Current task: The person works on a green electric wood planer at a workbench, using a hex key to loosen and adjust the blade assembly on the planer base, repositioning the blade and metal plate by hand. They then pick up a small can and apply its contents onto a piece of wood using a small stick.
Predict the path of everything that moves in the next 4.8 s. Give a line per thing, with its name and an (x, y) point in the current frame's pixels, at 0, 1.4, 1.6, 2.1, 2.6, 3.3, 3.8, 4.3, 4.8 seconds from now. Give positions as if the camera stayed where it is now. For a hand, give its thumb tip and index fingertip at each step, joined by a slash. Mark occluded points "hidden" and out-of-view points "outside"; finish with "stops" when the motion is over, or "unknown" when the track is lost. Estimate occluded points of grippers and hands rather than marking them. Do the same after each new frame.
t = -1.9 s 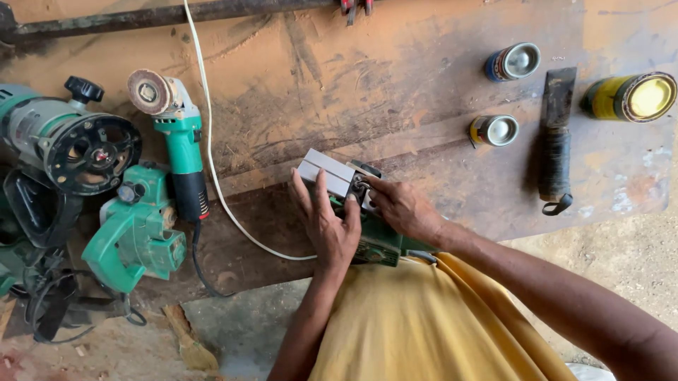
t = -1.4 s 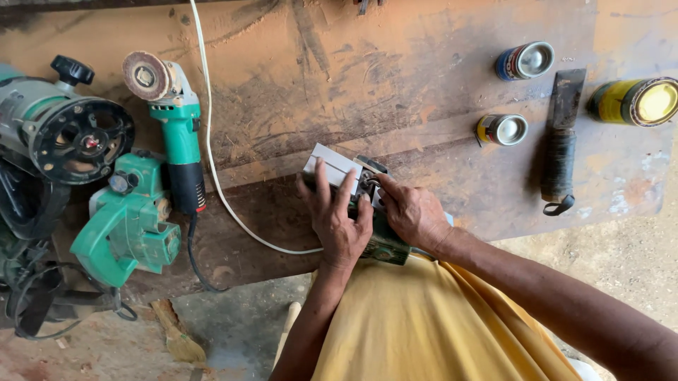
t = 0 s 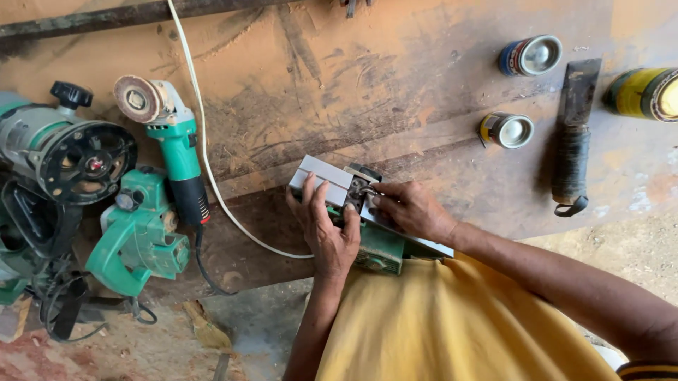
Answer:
L-shaped metal socket wrench: (371, 192) (366, 199) (366, 197) (361, 195) (361, 200) (363, 198) (362, 198) (361, 196) (352, 187)
left hand: (350, 208)/(324, 183) (357, 218)/(344, 191) (356, 219)/(343, 191) (355, 219)/(337, 187) (369, 204)/(363, 183) (374, 200)/(358, 192) (374, 199)/(356, 195) (362, 201)/(355, 189) (357, 200)/(357, 190)
right hand: (379, 202)/(371, 191) (375, 211)/(369, 200) (376, 209)/(366, 193) (374, 209)/(356, 188) (370, 206)/(361, 189) (365, 177)/(367, 167) (364, 178)/(369, 165) (345, 177)/(335, 156) (308, 157)/(311, 166)

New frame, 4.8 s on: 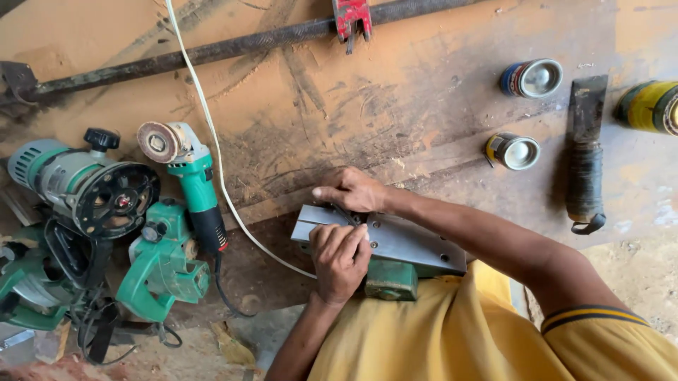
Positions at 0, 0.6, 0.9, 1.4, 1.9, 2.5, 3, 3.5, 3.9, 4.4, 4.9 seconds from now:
L-shaped metal socket wrench: (358, 222) (374, 212) (371, 213) (369, 217) (370, 214) (372, 214) (374, 218) (376, 213) (366, 209) (369, 224) (368, 229)
left hand: (364, 234)/(363, 225) (345, 219)/(354, 207) (362, 255)/(360, 237) (371, 267)/(358, 249) (372, 220)/(369, 203) (365, 220)/(364, 206) (367, 221)/(363, 213) (364, 219)/(362, 210) (365, 220)/(358, 220) (354, 229)/(360, 214) (377, 274)/(361, 252)
right hand: (315, 194)/(320, 199) (405, 235)/(386, 209) (399, 236)/(385, 212) (406, 234)/(378, 215) (402, 228)/(376, 210) (398, 224)/(375, 212) (375, 211)/(400, 217) (379, 198)/(396, 209) (363, 187)/(376, 180) (396, 248)/(378, 224) (393, 248)/(378, 223)

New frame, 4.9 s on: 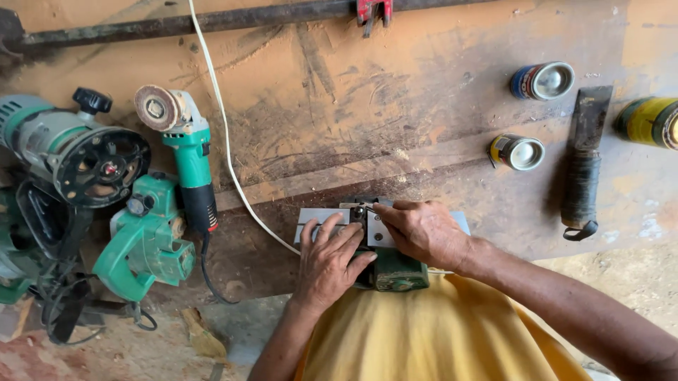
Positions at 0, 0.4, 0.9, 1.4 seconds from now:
L-shaped metal socket wrench: (369, 210) (365, 212) (371, 197) (381, 150)
right hand: (392, 231)/(379, 205) (379, 237)/(375, 216) (404, 204)/(371, 188) (396, 168)/(389, 153)

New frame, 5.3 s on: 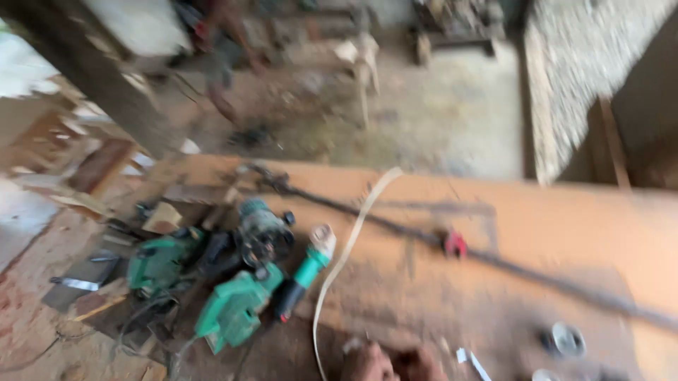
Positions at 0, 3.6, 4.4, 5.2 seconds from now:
left hand: (393, 380)/(383, 367) (350, 370)/(358, 363) outside/(385, 365) outside/(402, 377)
right hand: (390, 353)/(386, 348) (403, 362)/(402, 345) (408, 366)/(403, 345) (407, 377)/(405, 360)

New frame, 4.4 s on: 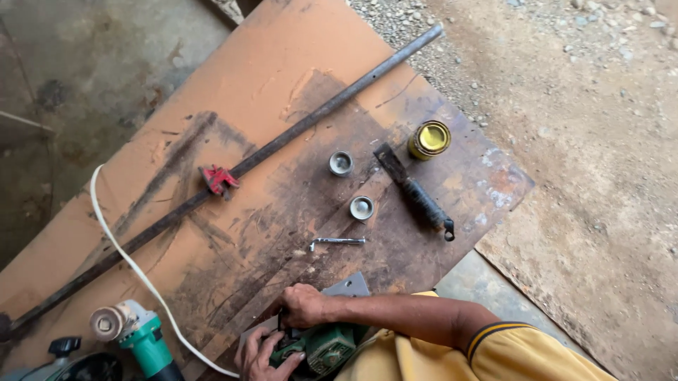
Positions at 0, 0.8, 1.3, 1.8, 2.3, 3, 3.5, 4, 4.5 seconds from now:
green electric planer: (312, 333) (323, 343) (320, 344) (319, 345) (320, 346) (322, 349) (324, 351) (325, 359) (324, 357)
left hand: (299, 358)/(280, 333) (306, 365)/(286, 342) (308, 368)/(288, 344) (309, 368)/(287, 345) (308, 369)/(287, 346) (309, 372)/(288, 347) (311, 373)/(287, 350) (310, 380)/(287, 361) (309, 377)/(286, 357)
right hand: (285, 323)/(267, 315) (292, 330)/(280, 321) (297, 331)/(281, 326) (292, 333)/(278, 328) (290, 335)/(277, 327) (295, 335)/(280, 332) (290, 337)/(277, 329) (289, 347)/(280, 340) (297, 341)/(288, 342)

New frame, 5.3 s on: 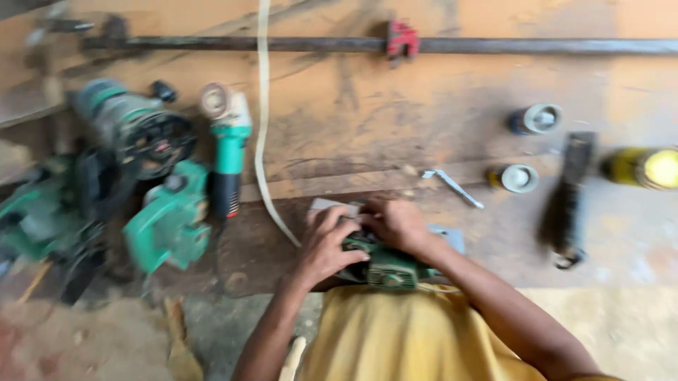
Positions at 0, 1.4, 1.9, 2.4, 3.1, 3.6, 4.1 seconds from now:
left hand: (365, 260)/(359, 228) (359, 256)/(354, 228) (358, 258)/(351, 226) (349, 248)/(339, 203) (350, 243)/(359, 206) (346, 238)/(352, 203) (347, 220)/(361, 191)
right hand: (361, 218)/(364, 212) (437, 187)/(429, 180) (364, 226)/(362, 211) (354, 236)/(357, 220) (367, 237)/(368, 216) (375, 236)/(371, 208) (380, 222)/(366, 201)

